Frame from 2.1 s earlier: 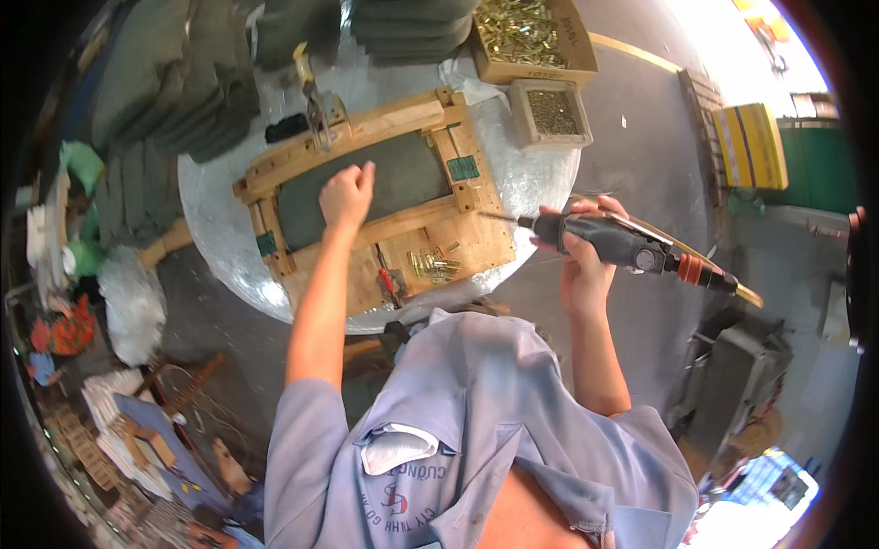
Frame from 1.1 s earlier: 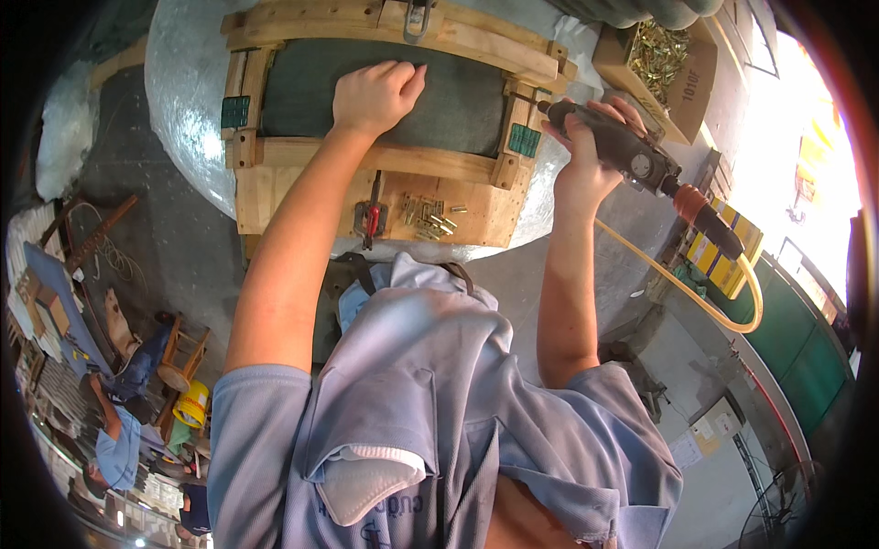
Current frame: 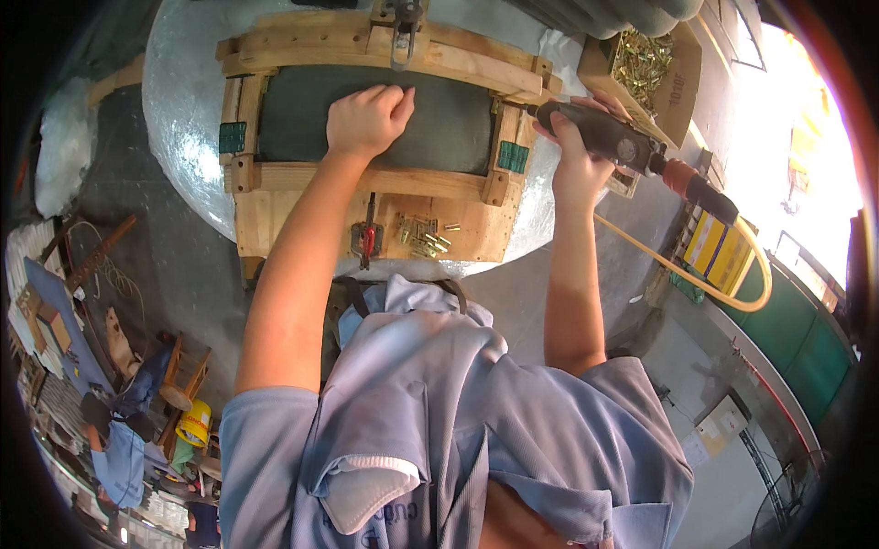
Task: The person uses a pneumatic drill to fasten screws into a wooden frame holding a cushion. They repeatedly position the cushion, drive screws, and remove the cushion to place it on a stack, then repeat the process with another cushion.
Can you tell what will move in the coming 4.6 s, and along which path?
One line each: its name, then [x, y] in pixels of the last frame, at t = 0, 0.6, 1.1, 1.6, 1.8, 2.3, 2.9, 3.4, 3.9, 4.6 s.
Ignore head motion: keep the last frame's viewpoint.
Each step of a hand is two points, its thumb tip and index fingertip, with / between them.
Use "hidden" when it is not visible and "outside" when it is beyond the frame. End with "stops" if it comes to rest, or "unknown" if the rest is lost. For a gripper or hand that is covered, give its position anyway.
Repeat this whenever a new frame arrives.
black pneumatic drill: [621, 145] [611, 159] [601, 132] [591, 219] [546, 318] [439, 358] [419, 361] [413, 360] [407, 352] [381, 197]
left hand: [410, 94]/[390, 113] [411, 95]/[390, 114] [409, 93]/[387, 112] [418, 96]/[396, 112] [420, 98]/[400, 113] [252, 134]/[328, 151] [265, 152]/[335, 173] [269, 152]/[322, 176] [281, 189]/[296, 200] [289, 110]/[294, 90]
right hand: [555, 116]/[591, 94] [547, 127]/[590, 105] [527, 126]/[553, 91] [526, 178]/[575, 158] [498, 281]/[552, 262] [377, 326]/[457, 288] [356, 328]/[435, 287] [352, 327]/[440, 287] [348, 325]/[439, 278] [293, 154]/[381, 97]

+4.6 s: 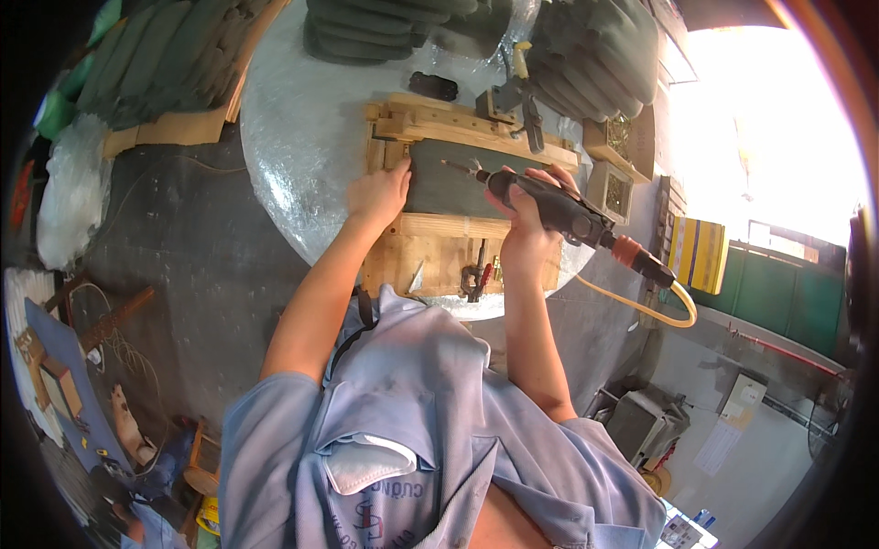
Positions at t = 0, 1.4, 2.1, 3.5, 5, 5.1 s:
black pneumatic drill: [566, 214] [520, 166] [507, 161] [473, 119] [554, 277] [553, 274]
left hand: [406, 174]/[404, 160] [406, 187]/[406, 163] [411, 190]/[408, 161] [416, 174]/[411, 168] [400, 216]/[409, 220] [399, 218]/[406, 219]
right hand: [516, 191]/[553, 167] [466, 152]/[500, 129] [454, 151]/[488, 126] [419, 133]/[437, 98] [513, 262]/[545, 228] [510, 261]/[542, 226]

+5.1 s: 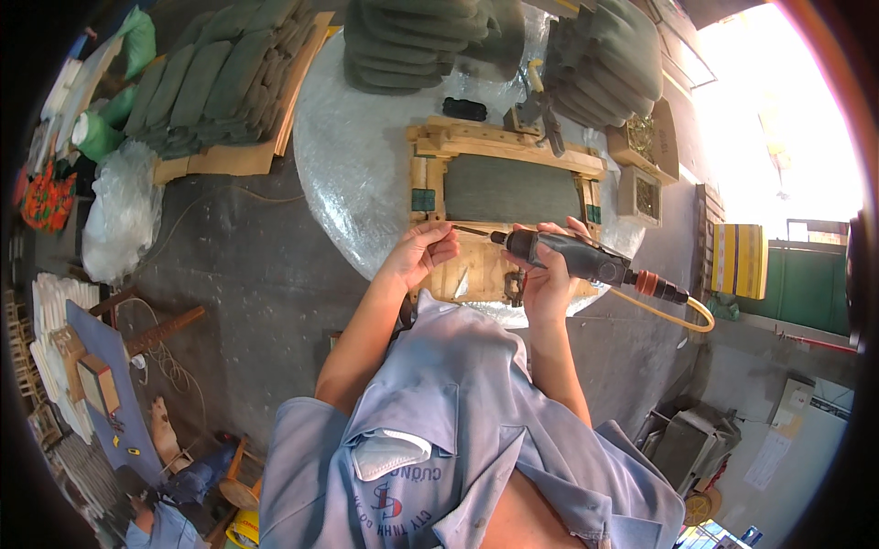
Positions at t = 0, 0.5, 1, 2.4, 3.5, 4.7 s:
black pneumatic drill: [584, 259] [579, 231] [564, 186] [518, 144] [576, 166] [509, 115]
left hand: [443, 226]/[449, 227] [443, 232]/[446, 236] [444, 187]/[402, 172] [447, 185]/[408, 172] [434, 189]/[402, 190] [439, 186]/[405, 189]
right hand: [542, 248]/[570, 217] [544, 226]/[559, 198] [517, 176]/[545, 154] [476, 150]/[492, 122] [525, 174]/[539, 143] [467, 141]/[467, 109]

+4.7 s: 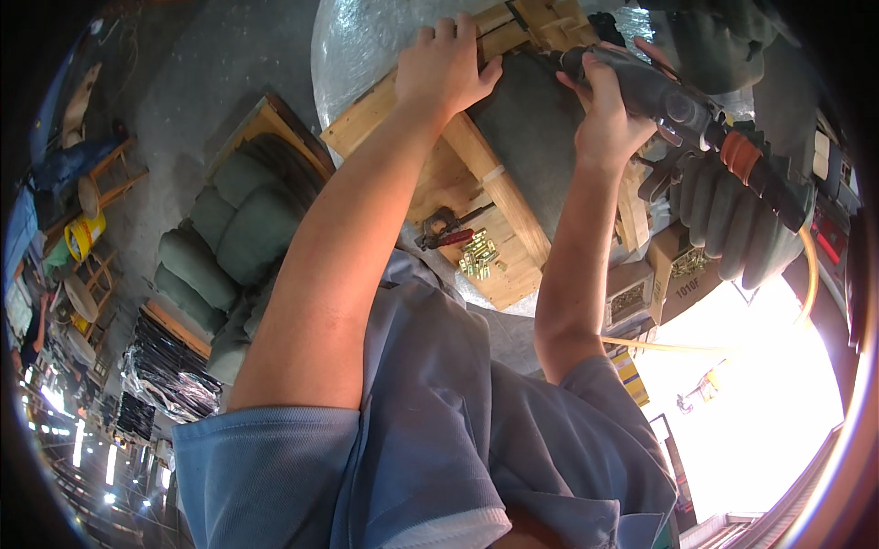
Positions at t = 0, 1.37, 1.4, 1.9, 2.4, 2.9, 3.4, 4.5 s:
black pneumatic drill: [666, 104] [665, 141] [672, 172] [579, 309] [583, 256] hidden hidden [584, 276]
red-handled toggle clamp: [446, 231] [446, 231] [446, 231] [446, 231] [446, 231] [446, 231] [446, 231] [465, 263]
left hand: [495, 61]/[460, 25] [491, 66]/[458, 30] [489, 66]/[456, 30] [476, 52]/[447, 18] [468, 49]/[441, 12] [476, 59]/[445, 19] [479, 62]/[450, 21] [484, 32]/outside
right hand: [590, 55]/[634, 40] [576, 99]/[625, 64] [583, 123]/[641, 88] [596, 325]/[598, 309] [589, 263]/[589, 243] [720, 138]/[715, 129] [757, 122]/[737, 115] [431, 248]/[412, 256]

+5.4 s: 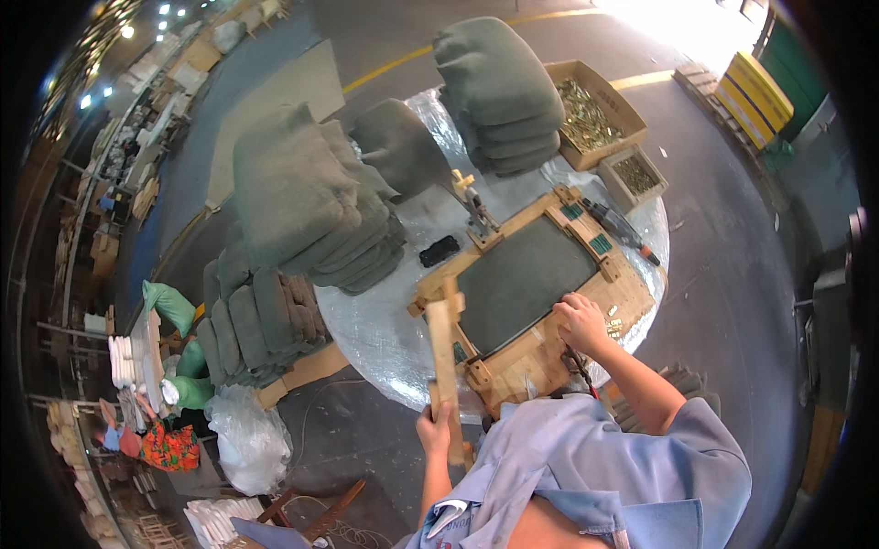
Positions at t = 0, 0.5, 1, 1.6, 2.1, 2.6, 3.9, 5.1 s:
green cushion: [522, 281] [522, 281] [522, 281] [522, 281] [522, 283] [521, 283] [543, 263] [476, 56]
wooden jig rail with holes: [445, 373] [423, 360] stops
wooden jig rail with end blocks: [538, 336] [543, 334] [514, 376] [376, 369] [424, 365] [420, 359] [409, 362] [409, 362]
left hand: [448, 403]/[442, 405] [425, 365]/[423, 382] [440, 409]/[438, 405] [375, 361]/[373, 359] [436, 366]/[424, 370] [440, 372]/[410, 368] [582, 271]/[606, 265] [439, 331]/[409, 323]
right hand: [561, 328]/[557, 308] [562, 339]/[561, 309] [549, 380]/[552, 357] [503, 334]/[511, 324] [525, 300]/[530, 310] [526, 298]/[530, 299] [598, 371]/[600, 360] [519, 69]/[519, 84]

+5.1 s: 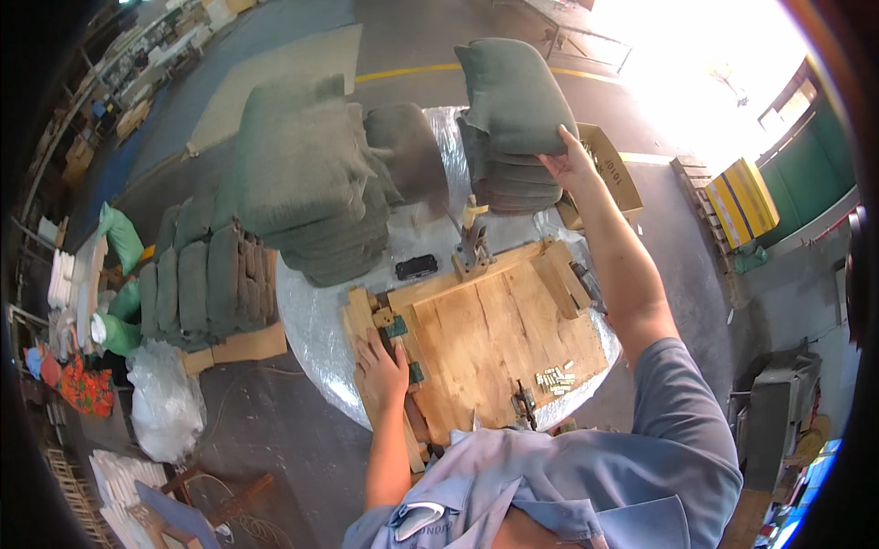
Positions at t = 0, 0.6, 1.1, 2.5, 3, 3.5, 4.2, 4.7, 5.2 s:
green cushion: [519, 96] [536, 101] [532, 112] stops
green cushion: [405, 151] [405, 151] [405, 151] [504, 197] [481, 365] [534, 401] [522, 325] [494, 324] [501, 321]
left hand: [397, 348]/[368, 333] [400, 348]/[372, 332] [400, 350]/[372, 335] [398, 339]/[399, 290] [471, 365]/[501, 362] [484, 381]/[508, 387] [426, 397]/[422, 380] [428, 396]/[422, 369] [537, 337]/[524, 310]
right hand: [557, 123]/[548, 136] [579, 132]/[570, 143] [475, 176]/[471, 179] [517, 412]/[532, 373] [567, 376]/[564, 323] [610, 396]/[579, 370] [575, 333]/[556, 325] [528, 329]/[512, 329] [571, 288]/[584, 285]

